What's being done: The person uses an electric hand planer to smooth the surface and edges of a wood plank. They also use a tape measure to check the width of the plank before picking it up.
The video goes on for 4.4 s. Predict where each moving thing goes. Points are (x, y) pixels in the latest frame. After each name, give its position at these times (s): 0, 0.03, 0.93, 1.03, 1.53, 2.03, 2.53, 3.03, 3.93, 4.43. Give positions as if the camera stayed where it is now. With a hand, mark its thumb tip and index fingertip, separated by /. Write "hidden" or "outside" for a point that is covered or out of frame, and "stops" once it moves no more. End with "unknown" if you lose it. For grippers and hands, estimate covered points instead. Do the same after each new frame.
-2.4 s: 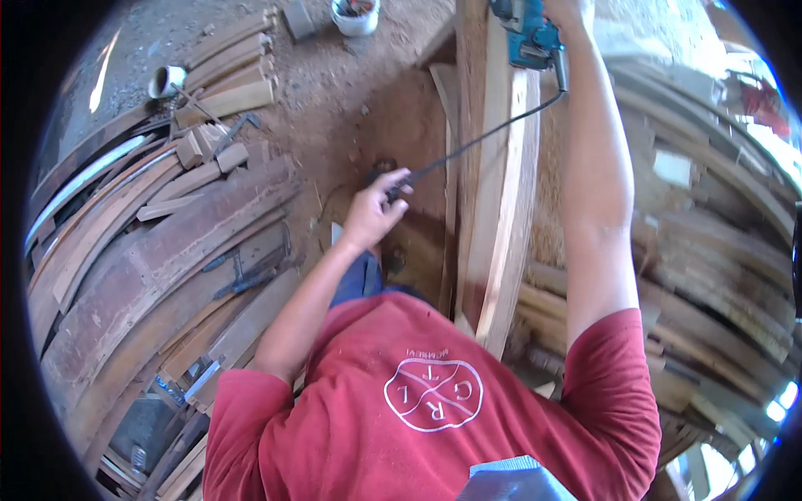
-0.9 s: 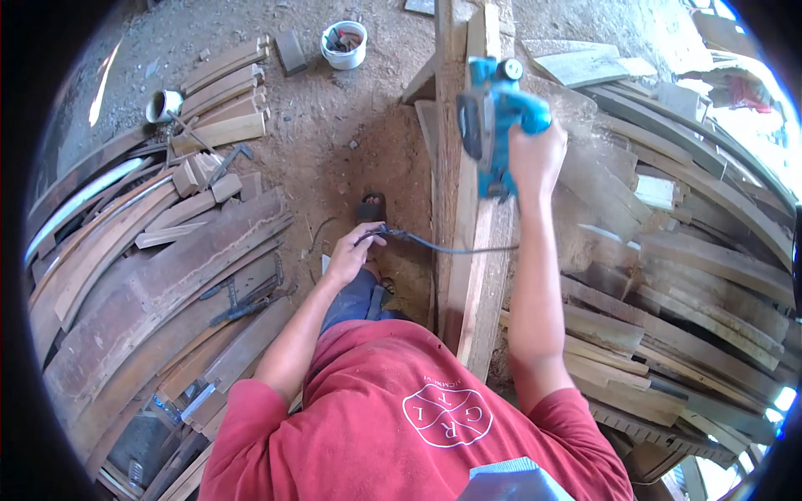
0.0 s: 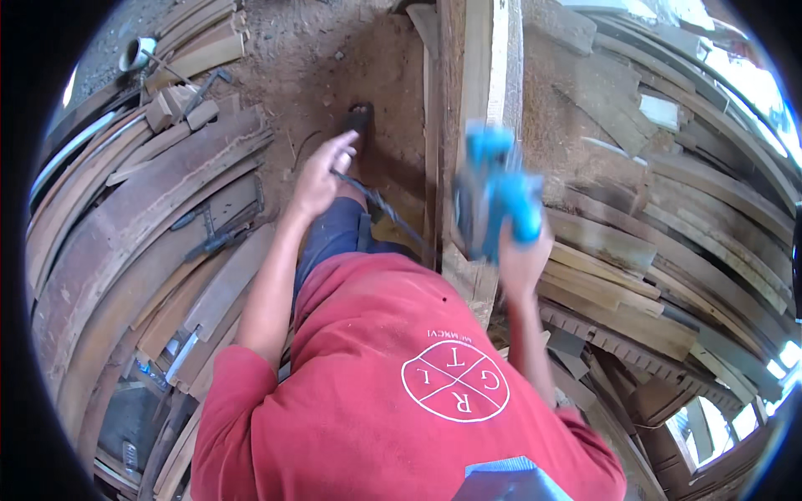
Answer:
teal electric hand planer: (493, 194) (491, 224) (511, 33) outside outside (488, 268) (503, 134) outside (483, 279) (498, 159)
black power cord: (395, 218) (393, 229) (453, 152) (457, 120) (471, 31) (393, 244) (436, 227) (472, 60) (392, 254) (423, 231)
left hand: (348, 158)/(357, 135) (359, 170)/(370, 146) (367, 136)/(378, 118) (370, 128)/(379, 110) (366, 93)/(376, 83) (380, 206)/(389, 187) (368, 169)/(375, 154) (370, 108)/(376, 99) (382, 218)/(390, 197) (367, 166)/(373, 149)
right hand: (513, 202)/(528, 185) (503, 251)/(522, 229) (538, 38)/(539, 27) outside outside (494, 299)/(509, 282) (524, 152)/(531, 136) outside (486, 313)/(500, 299) (518, 184)/(530, 168)

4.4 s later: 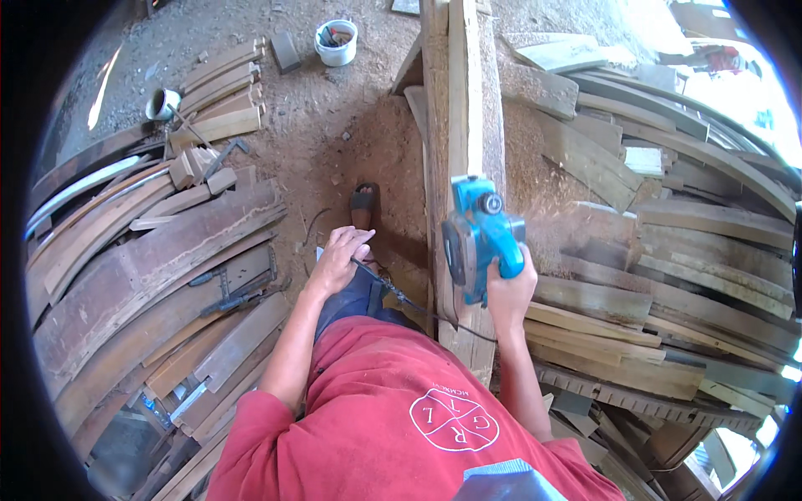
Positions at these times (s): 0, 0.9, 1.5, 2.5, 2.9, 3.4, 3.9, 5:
teal electric hand planer: (479, 238) (486, 8) (476, 345) (478, 35) (502, 11) (474, 331) (476, 250) (478, 34)
black power cord: (416, 307) (443, 106) (398, 327) (441, 149) (458, 111) (384, 323) (424, 318) (437, 141)
left hand: (366, 249)/(371, 234) (357, 182)/(359, 168) (390, 297)/(395, 281) (359, 205)/(362, 191) (364, 183)/(368, 171) (367, 283)/(372, 265) (358, 266)/(363, 248) (339, 206)/(340, 192)
right hand: (497, 259)/(507, 243) outside (481, 369)/(492, 357) (499, 24)/(504, 24) outside/(514, 2) (481, 363)/(493, 351) (491, 270)/(503, 253) (488, 15)/(496, 27)

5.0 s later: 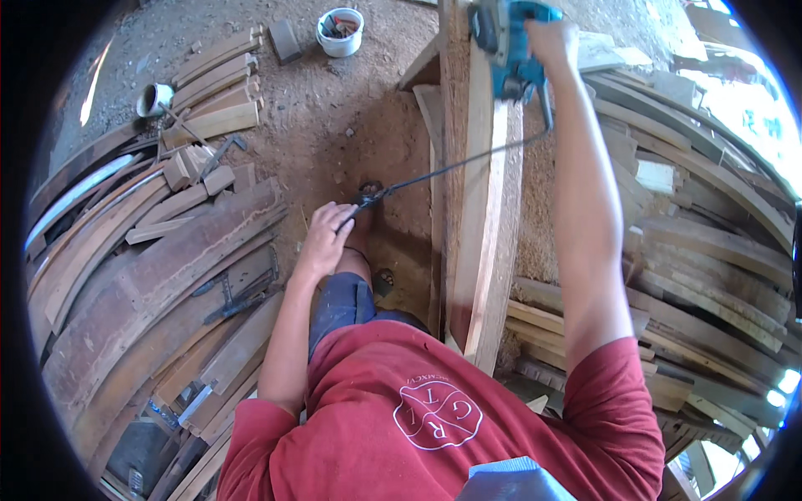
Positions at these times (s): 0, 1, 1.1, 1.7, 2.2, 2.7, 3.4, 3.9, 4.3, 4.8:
teal electric hand planer: (511, 44) (494, 251) (500, 215) (519, 5) (511, 173) (480, 343) (510, 91) (511, 14) (493, 268) (482, 316)
black power cord: (459, 164) (434, 320) (440, 305) (468, 122) (439, 267) (413, 355) (455, 223) (461, 122) (410, 317) (421, 353)
left hand: (350, 223)/(351, 208) (369, 275)/(375, 259) (368, 266)/(374, 250) (375, 204)/(377, 191) (344, 251)/(348, 234) (386, 312)/(391, 296) (365, 233)/(370, 217) (364, 206)/(367, 193) (348, 264)/(353, 248) (377, 300)/(381, 284)
right hand: (525, 24)/(532, 38) (515, 268)/(524, 255) (522, 227)/(528, 217) outside (533, 175)/(534, 163) (485, 371)/(498, 358) (534, 86)/(538, 76) outside (511, 284)/(522, 272) (495, 338)/(506, 326)

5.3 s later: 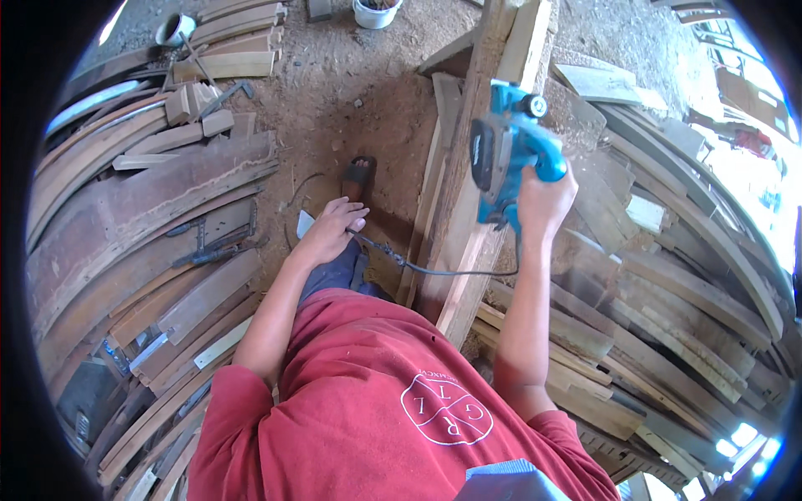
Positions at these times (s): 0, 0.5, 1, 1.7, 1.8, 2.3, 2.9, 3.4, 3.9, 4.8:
teal electric hand planer: (510, 153) (549, 16) (509, 165) (461, 281) (477, 247) (524, 60) (540, 74) (439, 357) (483, 231) (558, 22)
black power cord: (432, 272) (477, 115) (424, 240) (392, 321) (399, 320) (452, 178) (460, 163) (370, 326) (408, 310) (477, 106)
left hand: (360, 224)/(365, 210) (375, 175)/(377, 162) (333, 215)/(338, 199) (351, 260)/(360, 245) (349, 250)/(358, 235) (350, 200)/(357, 186) (338, 191)/(343, 177) (357, 290)/(366, 276) (352, 247)/(359, 233) (369, 166)/(371, 157)
right hand: (534, 165)/(541, 152) outside/(571, 9) (534, 173)/(540, 168) (474, 304)/(488, 294) (492, 267)/(506, 255) (553, 59)/(556, 55) (569, 51)/(568, 59) (436, 384)/(450, 374) (498, 250)/(513, 238) (578, 1)/(577, 7)

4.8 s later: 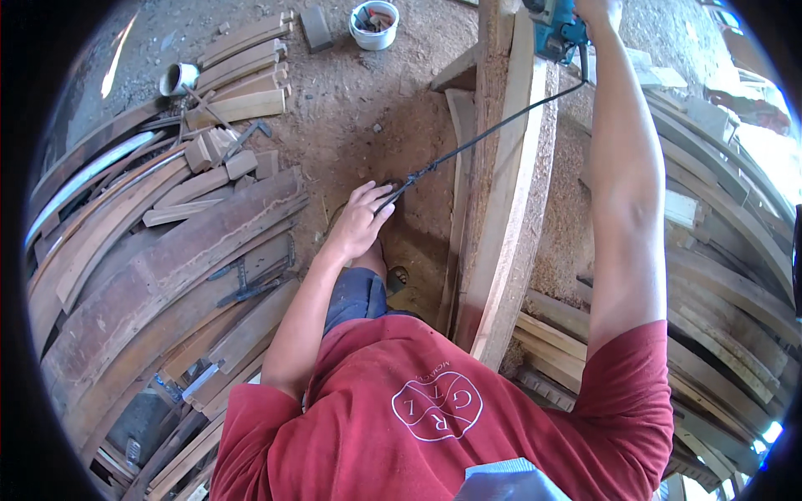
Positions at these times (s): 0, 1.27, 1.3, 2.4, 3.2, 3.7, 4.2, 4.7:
teal electric hand planer: (558, 20) (513, 237) (514, 226) (521, 158) (498, 299) (532, 79) (543, 54) (479, 362)
black power cord: (489, 132) (444, 320) (444, 317) (437, 250) (425, 340) (464, 218) (478, 159) (379, 331)
left hand: (390, 208)/(392, 196) (373, 272)/(382, 256) (373, 268)/(382, 253) (343, 234)/(347, 220) (368, 286)/(376, 275) (369, 244)/(376, 231) (367, 225)/(369, 211) (371, 303)/(376, 292)
right hand: outside (527, 249)/(542, 240) (531, 234)/(545, 225) (537, 153)/(553, 150) (503, 311)/(519, 303) (554, 68)/(565, 67) (565, 15)/(572, 20) (480, 381)/(495, 374)

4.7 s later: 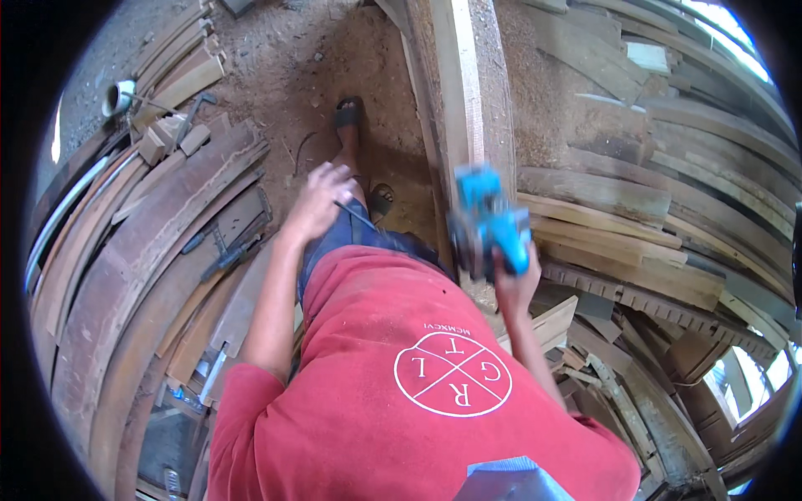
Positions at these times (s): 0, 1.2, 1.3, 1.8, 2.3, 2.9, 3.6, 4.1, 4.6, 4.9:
teal electric hand planer: (487, 223) outside outside outside (492, 241) (480, 127) outside (470, 69) (473, 92) outside
black power cord: (361, 218) (433, 50) (425, 19) (415, 20) (396, 240) (422, 202) (429, 63) (414, 171) (430, 197) (419, 100)
left hand: (346, 194)/(350, 184) (338, 112)/(342, 108) (340, 101)/(344, 99) (324, 107)/(326, 104) (368, 204)/(373, 192) (363, 164)/(365, 154) (336, 101)/(340, 92) (317, 145)/(323, 128) (351, 163)/(356, 146) (328, 140)/(334, 123)
right hand: (496, 247)/(512, 234) outside outside outside (499, 266)/(511, 257) (497, 142)/(512, 135) outside (487, 65)/(496, 51) (492, 96)/(507, 85) outside

